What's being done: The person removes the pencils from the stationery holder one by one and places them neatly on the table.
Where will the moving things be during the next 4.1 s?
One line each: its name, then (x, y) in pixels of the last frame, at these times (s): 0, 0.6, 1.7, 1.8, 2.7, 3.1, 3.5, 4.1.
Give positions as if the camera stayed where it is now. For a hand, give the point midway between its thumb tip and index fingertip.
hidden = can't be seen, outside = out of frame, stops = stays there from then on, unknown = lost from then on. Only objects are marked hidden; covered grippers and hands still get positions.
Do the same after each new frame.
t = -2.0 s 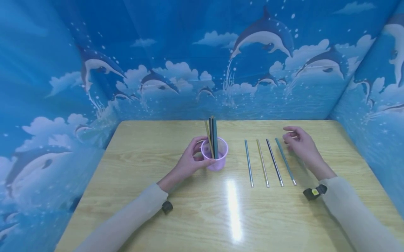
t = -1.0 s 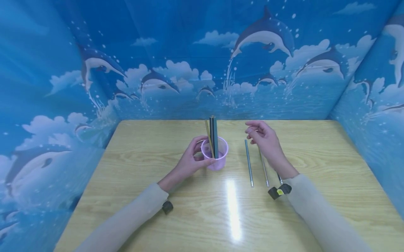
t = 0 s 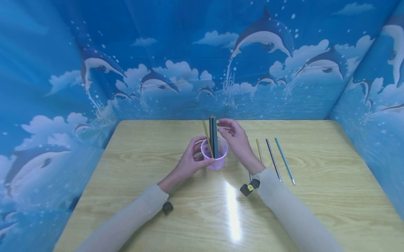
teal pencil: (216, 139) (217, 139) (222, 136) (222, 136) (229, 131) (235, 128) (245, 125) (266, 137)
right hand: (219, 125) (216, 125) (220, 123) (221, 123) (233, 112) (241, 106) (254, 101) (272, 109)

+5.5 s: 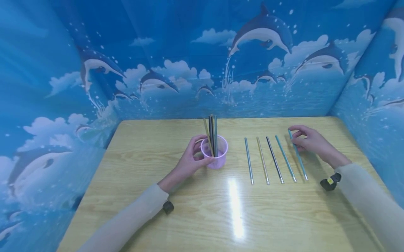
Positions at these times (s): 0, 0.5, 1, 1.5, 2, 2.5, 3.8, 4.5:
right hand: (290, 133) (288, 137) (287, 139) (289, 136) (290, 135) (295, 131) (245, 117) (217, 123)

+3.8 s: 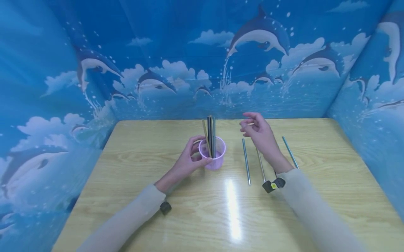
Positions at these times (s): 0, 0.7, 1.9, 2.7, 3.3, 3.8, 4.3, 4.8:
silvery blue pencil: (215, 137) (214, 137) (219, 134) (224, 132) (232, 127) (241, 122) (254, 129) (269, 136)
right hand: (242, 118) (215, 124) (220, 119) (227, 115) (238, 108) (249, 102) (258, 106) (270, 112)

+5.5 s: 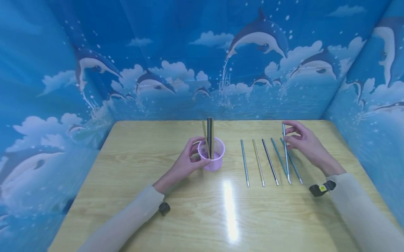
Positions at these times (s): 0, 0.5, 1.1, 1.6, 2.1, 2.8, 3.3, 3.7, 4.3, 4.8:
silvery blue pencil: (286, 152) (300, 157) (301, 159) (302, 160) (302, 161) (299, 163) stops
right hand: (283, 129) (292, 134) (293, 139) (292, 141) (295, 137) (286, 126) (249, 122) (223, 121) (212, 124) (212, 124)

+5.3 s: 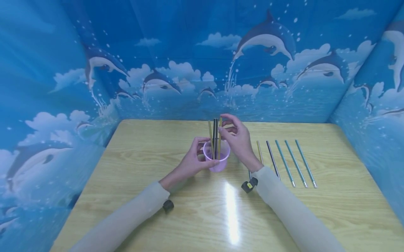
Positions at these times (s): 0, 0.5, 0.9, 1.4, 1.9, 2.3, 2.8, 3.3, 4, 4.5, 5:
yellow pencil: (220, 138) (221, 137) (224, 135) (230, 130) (240, 127) (251, 133) (268, 141) (285, 151) (315, 160) (318, 162) (318, 164)
right hand: (219, 122) (222, 120) (226, 116) (236, 106) (247, 105) (258, 108) (272, 115) (287, 125) (309, 134) (308, 139) (308, 142)

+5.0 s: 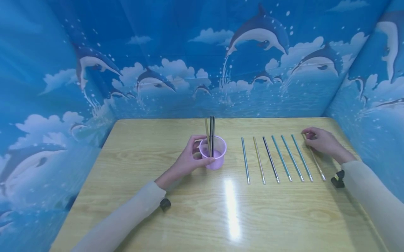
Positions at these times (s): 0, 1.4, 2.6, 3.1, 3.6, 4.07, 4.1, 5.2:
black pencil: (213, 137) (213, 137) (213, 137) (214, 137) (218, 136) (221, 134) (221, 133) (242, 123)
right hand: (304, 136) (291, 123) (221, 122) (215, 125) (219, 121) (223, 117) (223, 117) (251, 102)

